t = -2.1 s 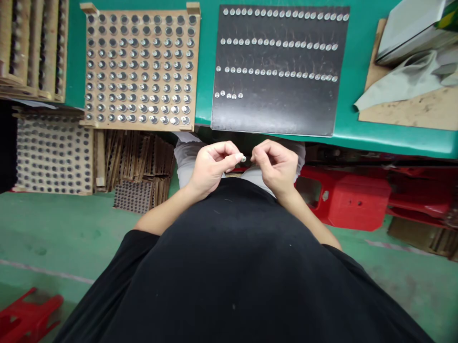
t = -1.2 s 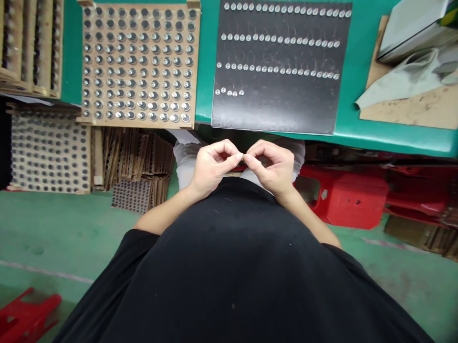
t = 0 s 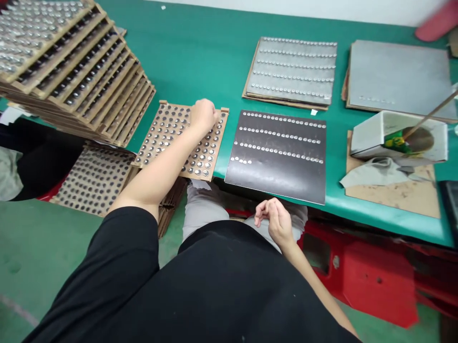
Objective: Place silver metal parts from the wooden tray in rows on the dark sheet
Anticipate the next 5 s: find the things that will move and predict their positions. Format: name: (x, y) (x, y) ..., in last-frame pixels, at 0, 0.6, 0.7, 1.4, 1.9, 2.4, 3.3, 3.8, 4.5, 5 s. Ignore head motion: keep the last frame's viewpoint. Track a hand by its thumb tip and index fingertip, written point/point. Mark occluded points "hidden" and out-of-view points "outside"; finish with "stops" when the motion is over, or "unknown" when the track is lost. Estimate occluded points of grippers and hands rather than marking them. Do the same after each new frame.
small round silver part: (249, 163) (248, 162) (249, 165) (251, 204) (252, 210) (251, 209) (249, 214) (250, 211) (249, 208) (234, 184)
right hand: (269, 203)/(264, 216) (249, 162)/(249, 165) (249, 167)/(248, 169) (254, 204)/(251, 203) (260, 199)/(260, 210) (253, 210)/(252, 214) (251, 206)/(256, 216) (249, 212)/(251, 220) (248, 209)/(249, 215) (255, 205)/(248, 205)

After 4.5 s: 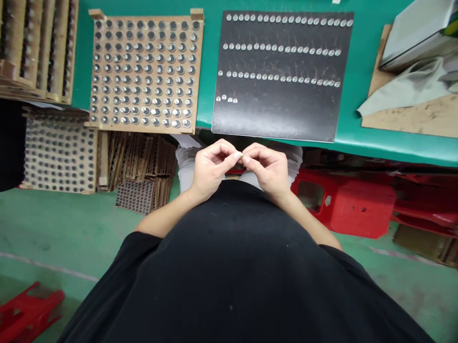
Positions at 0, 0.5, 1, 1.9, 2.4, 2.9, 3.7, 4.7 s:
small round silver part: (241, 155) (218, 126) hidden hidden (182, 34) stops
small round silver part: (235, 100) (235, 100) (235, 100) (234, 125) (241, 144) (245, 155) (243, 153) (246, 161)
left hand: (246, 154)/(237, 161) (224, 123)/(212, 132) unknown
right hand: (240, 157)/(242, 166) (248, 154)/(240, 155) (261, 149)/(256, 168) (235, 123)/(231, 126) (246, 147)/(241, 146) (249, 147)/(252, 161) (245, 155)/(245, 162) (252, 146)/(251, 161)

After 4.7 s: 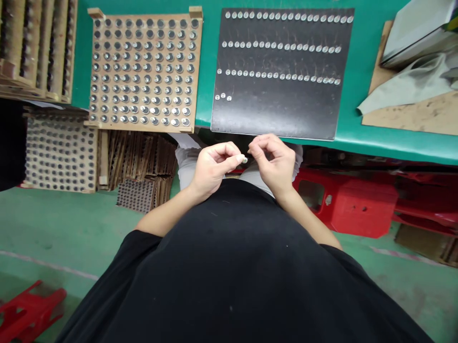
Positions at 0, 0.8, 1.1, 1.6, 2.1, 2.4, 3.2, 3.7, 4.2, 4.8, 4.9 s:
small round silver part: (244, 159) (164, 31) (165, 31) (167, 31) stops
small round silver part: (229, 98) (229, 98) (229, 98) (226, 98) (236, 140) (240, 146) (242, 155) (244, 155) (245, 157) (242, 156) (241, 154)
left hand: (252, 156)/(238, 165) (161, 31)/(156, 33) (175, 51)/(174, 59) (221, 154)/(220, 161) (240, 138)/(231, 152) (246, 145)/(235, 155) (248, 154)/(240, 161) (252, 154)/(239, 162) (254, 156)/(239, 164) (246, 153)/(236, 161) (244, 152)/(235, 160)
right hand: (251, 144)/(250, 159) (252, 146)/(249, 159) (240, 128)/(247, 146) (228, 102)/(228, 107) (237, 144)/(234, 146) (242, 147)/(238, 149) (252, 148)/(251, 163) (241, 158)/(247, 167) (248, 154)/(249, 159) (245, 154)/(245, 166) (240, 159)/(242, 166)

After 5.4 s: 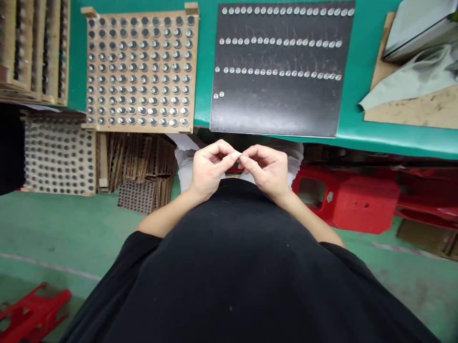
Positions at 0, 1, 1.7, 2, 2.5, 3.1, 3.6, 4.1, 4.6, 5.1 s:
small round silver part: (240, 155) (239, 154) (233, 151) (156, 56) hidden hidden (156, 31) stops
small round silver part: (222, 93) (222, 93) (222, 93) (222, 93) (222, 93) (218, 101) (244, 138) (246, 147) (247, 153) (248, 155)
left hand: (244, 154)/(236, 162) (241, 151)/(234, 159) (237, 150)/(227, 156) (166, 70)/(161, 70) (156, 25)/(146, 40) (219, 151)/(212, 160) (249, 138)/(239, 150) (251, 146)/(241, 154) (254, 152)/(242, 159) (255, 154)/(241, 162)
right hand: (237, 156)/(241, 166) (239, 154)/(240, 165) (249, 155)/(247, 164) (261, 164)/(258, 175) (252, 136)/(250, 157) (220, 106)/(217, 109) (244, 144)/(241, 140) (249, 151)/(253, 162) (243, 159)/(249, 165) (245, 158)/(249, 166)

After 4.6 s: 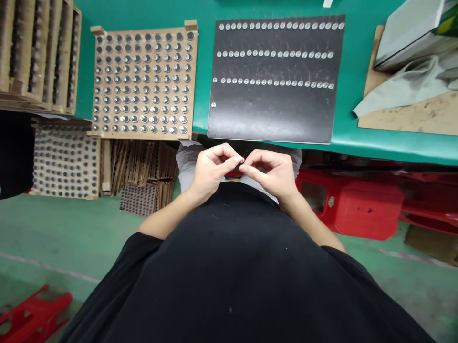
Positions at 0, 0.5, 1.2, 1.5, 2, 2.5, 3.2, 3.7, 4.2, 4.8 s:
small round silver part: (242, 160) (242, 162) (241, 162) (239, 161) (240, 164) (241, 168) (239, 167) (219, 151) (140, 45) hidden
left hand: (248, 159)/(238, 165) (249, 161)/(237, 168) (246, 160)/(237, 168) (244, 160)/(234, 167) (248, 163)/(235, 170) (248, 166)/(236, 174) (246, 165)/(236, 172) (222, 147)/(215, 154) outside (213, 157)/(211, 162)
right hand: (237, 166)/(244, 171) (239, 165)/(245, 172) (240, 164)/(246, 170) (238, 165)/(243, 170) (247, 159)/(241, 161) (244, 160)/(252, 171) (238, 164)/(243, 173) (258, 153)/(258, 174) (255, 156)/(251, 166) (214, 110)/(215, 110)

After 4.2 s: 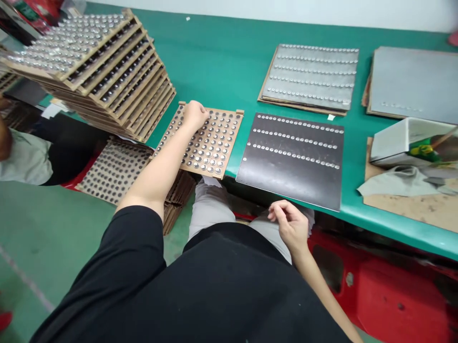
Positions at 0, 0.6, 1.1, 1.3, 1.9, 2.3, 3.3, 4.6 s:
small round silver part: (208, 113) hidden hidden hidden (221, 126) (221, 126) (221, 126) hidden
small round silver part: (245, 158) (245, 159) (254, 188) (259, 198) (261, 202) (263, 208) (262, 209) (245, 180)
left hand: (205, 88)/(205, 86) (242, 197)/(239, 200) (250, 195)/(246, 194) (261, 196)/(252, 202) (264, 200)/(256, 205) (268, 208)/(258, 212) (267, 208)/(255, 213) (252, 179)/(240, 184)
right hand: (275, 204)/(270, 211) (246, 160)/(247, 161) (254, 188)/(251, 190) (260, 199)/(256, 201) (274, 205)/(268, 209) (286, 196)/(274, 208) (272, 204)/(263, 207) (255, 195)/(252, 200)

